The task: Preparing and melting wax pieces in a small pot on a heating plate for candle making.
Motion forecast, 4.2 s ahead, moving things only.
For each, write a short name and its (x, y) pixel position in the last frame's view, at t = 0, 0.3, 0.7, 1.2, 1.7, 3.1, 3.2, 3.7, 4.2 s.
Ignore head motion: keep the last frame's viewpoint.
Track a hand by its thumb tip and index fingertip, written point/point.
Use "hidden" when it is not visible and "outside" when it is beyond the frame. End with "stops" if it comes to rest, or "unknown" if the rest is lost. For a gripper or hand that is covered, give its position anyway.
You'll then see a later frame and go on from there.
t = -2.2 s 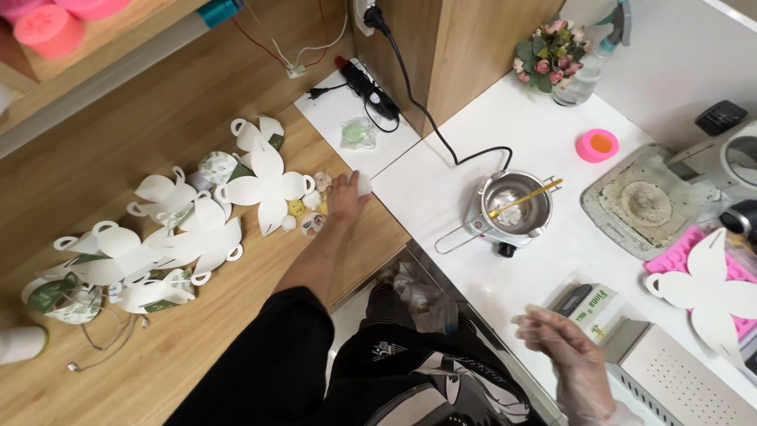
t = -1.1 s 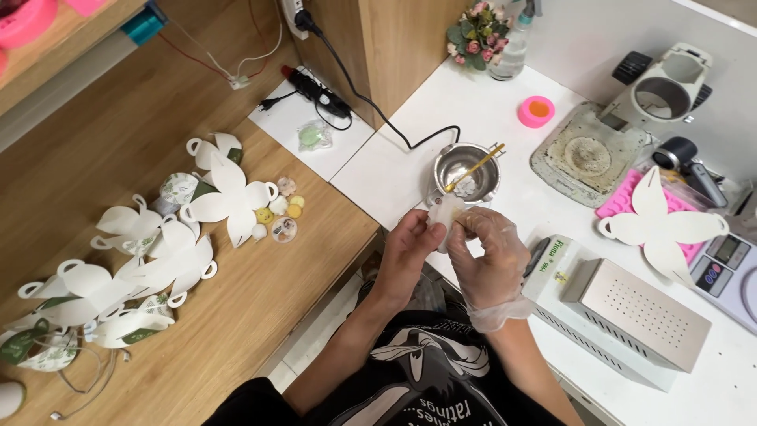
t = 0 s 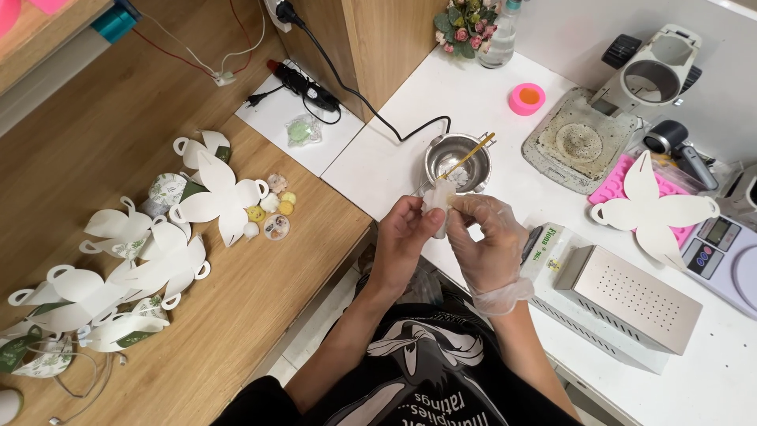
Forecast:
large white flower-shaped wax candle: (440, 202) (440, 198) (440, 202) (436, 199) (441, 199) (436, 199) (435, 196) (448, 163) (432, 141)
candle wick with base tab: hidden hidden hidden hidden hidden (461, 195) (458, 191) (468, 159) (487, 152)
left hand: (437, 212)/(437, 209) (439, 212)/(439, 206) (445, 219)/(438, 205) (441, 217)/(435, 201) (442, 214)/(441, 208) (415, 186)/(434, 193) (421, 183)/(433, 193) (430, 147)/(447, 151) (432, 133)/(433, 144)
right hand: (451, 212)/(457, 202) (450, 209)/(457, 202) (453, 209)/(454, 202) (452, 206)/(456, 206) (453, 210)/(460, 202) (472, 201)/(467, 194) (468, 191)/(465, 182) (478, 164)/(478, 159) (494, 157)/(493, 150)

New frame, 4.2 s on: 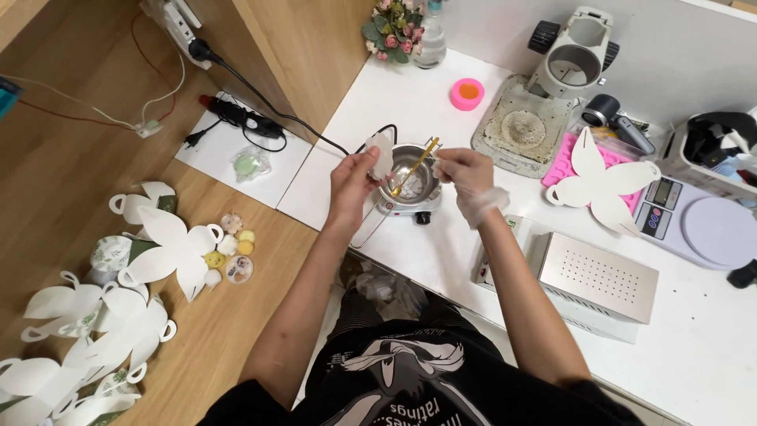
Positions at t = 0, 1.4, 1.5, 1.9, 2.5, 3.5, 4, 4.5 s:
large white flower-shaped wax candle: (380, 155) (411, 181) stops
candle wick with base tab: (434, 157) (624, 136) (616, 131) hidden hidden hidden hidden hidden
left hand: (374, 151)/(379, 160) (348, 269)/(346, 264) (349, 269)/(347, 265) (353, 274)/(353, 271) (333, 295)/(334, 294) (235, 255)/(219, 238) (218, 247)/(222, 247) (232, 233)/(225, 217)
right hand: (441, 161)/(439, 155) (630, 121)/(630, 125) (621, 131)/(620, 133) (437, 227)/(438, 225) (423, 217)/(425, 219) (446, 264)/(442, 268) (439, 268)/(435, 271) (437, 268)/(434, 271)

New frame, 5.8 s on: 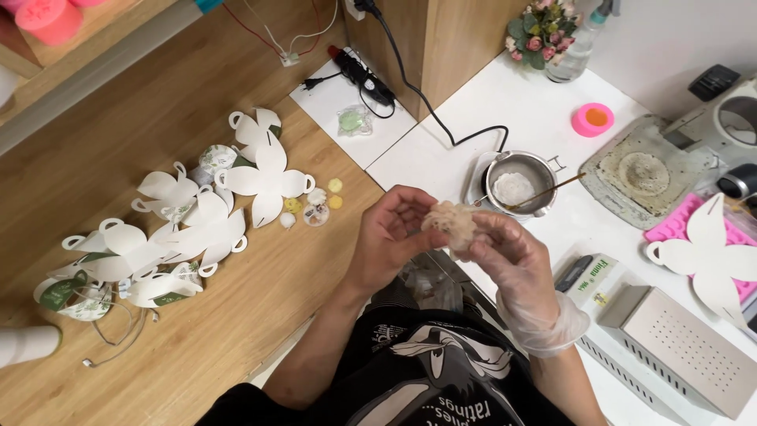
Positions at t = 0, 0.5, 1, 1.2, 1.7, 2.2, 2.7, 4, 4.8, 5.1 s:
small round white wax candle: (286, 219) (286, 219) (286, 219) (286, 219) (286, 219) (286, 219) (286, 219) hidden (411, 224) (441, 220)
beige flower-shaped wax piece: (450, 226) (504, 249) (551, 247) (527, 251) (531, 220) (544, 225) (626, 286) (346, 215) stops
left hand: (442, 240)/(431, 204) (454, 230)/(466, 218) (377, 267)/(378, 276) (355, 306)/(352, 318) (366, 310)/(369, 327) (369, 314)/(372, 311) (403, 266)/(403, 268) (301, 212)/(295, 200) (392, 221)/(408, 217) (424, 223)/(434, 214)
right hand: (474, 247)/(470, 218) (534, 254)/(516, 233) (572, 257)/(561, 248) (537, 259)/(532, 260) (518, 265)/(523, 260) (535, 230)/(547, 219) (658, 277)/(632, 280) (476, 277)/(468, 270) (432, 239)/(432, 225) (454, 238)/(461, 224)

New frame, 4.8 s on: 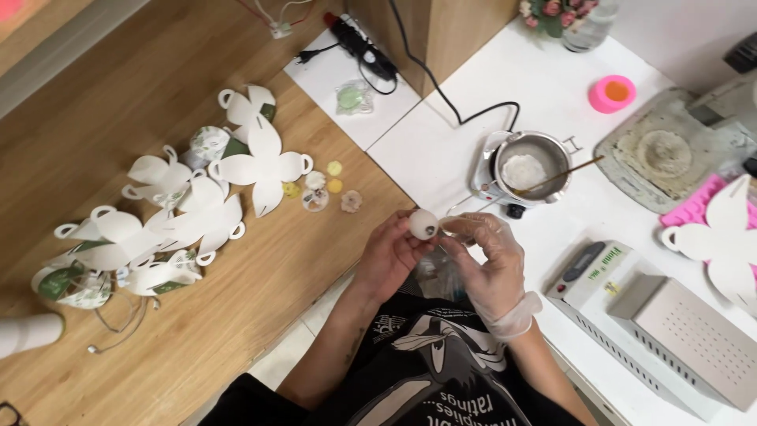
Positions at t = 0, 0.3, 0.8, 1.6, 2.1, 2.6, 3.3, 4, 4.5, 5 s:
small round white wax candle: (422, 224) (457, 225) (477, 237) (492, 235) (484, 271) (469, 283) (456, 293) (448, 300) (438, 308) hidden
left hand: (401, 218)/(417, 213) (436, 223)/(446, 212) (460, 232)/(464, 224) (473, 233)/(473, 212) (514, 270)/(516, 267) (501, 265)/(507, 267) (472, 304)/(474, 296) (509, 286)/(512, 268) (480, 301)/(481, 278) (472, 292)/(468, 291)
right hand: (445, 241)/(445, 227) (471, 244)/(480, 230) (481, 258)/(496, 252) (511, 251)/(516, 240) (551, 259)/(549, 246) (512, 269)/(515, 252) (525, 388)/(534, 383) (539, 270)/(535, 267) (501, 258)/(491, 230) (495, 267)/(460, 242)

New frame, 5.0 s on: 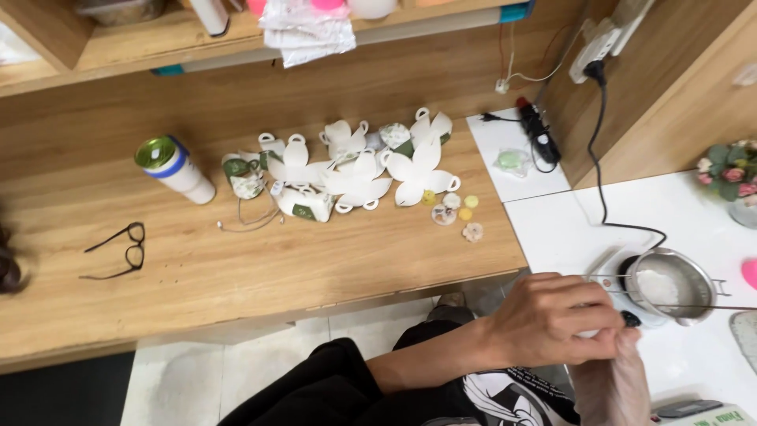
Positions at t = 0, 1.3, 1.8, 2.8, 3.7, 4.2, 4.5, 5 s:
small round white wax candle: hidden (634, 310) (583, 293) (523, 302) (559, 300) (628, 306) (656, 318) (680, 330)
gold tweezers with white tips: hidden hidden hidden hidden hidden outside outside (705, 375)
left hand: (619, 330)/(612, 330) (642, 314)/(660, 301) (595, 291)/(607, 284) (538, 295)/(537, 295) (578, 294)/(577, 292) (653, 299)/(652, 297) (670, 303)/(682, 310) (691, 324)/(710, 318)
right hand: (640, 329)/(601, 300) (651, 332)/(675, 333) (750, 396)/(728, 373) outside outside outside outside (718, 378)/(702, 371)

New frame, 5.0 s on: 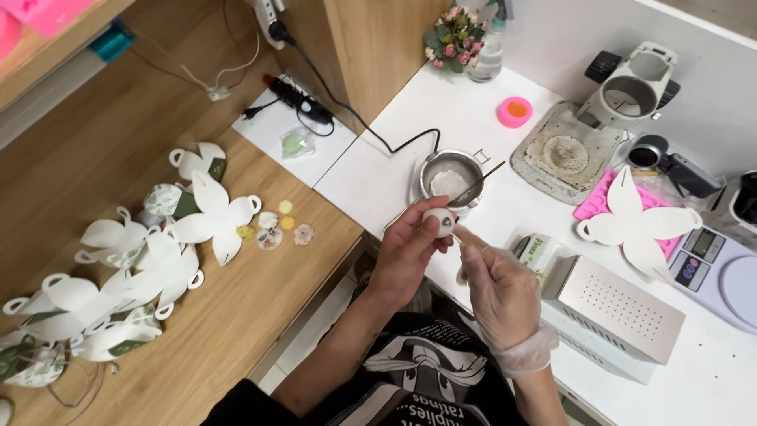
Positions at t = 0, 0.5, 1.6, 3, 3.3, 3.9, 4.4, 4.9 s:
small round white wax candle: (439, 221) (433, 227) (453, 216) (444, 174) (441, 173) (434, 171) stops
long gold stirring spoon: (478, 182) (478, 182) (478, 182) (478, 182) (478, 182) (478, 182) (488, 168) (484, 173)
gold tweezers with white tips: (461, 251) (456, 230) (473, 207) (527, 225) (535, 241) (515, 175) (504, 163) (530, 162)
left hand: (432, 219)/(447, 200) (438, 227)/(449, 206) (472, 229)/(465, 208) (447, 186)/(452, 169) (442, 168)/(460, 158) (418, 227)/(401, 195) (406, 216)/(397, 194) (407, 218)/(398, 196)
right hand: (466, 249)/(461, 247) (450, 253)/(454, 219) (476, 222)/(484, 198) (513, 227)/(509, 219) (523, 241)/(516, 234) (499, 167)/(513, 166) (495, 170)/(499, 171) (514, 161)/(506, 166)

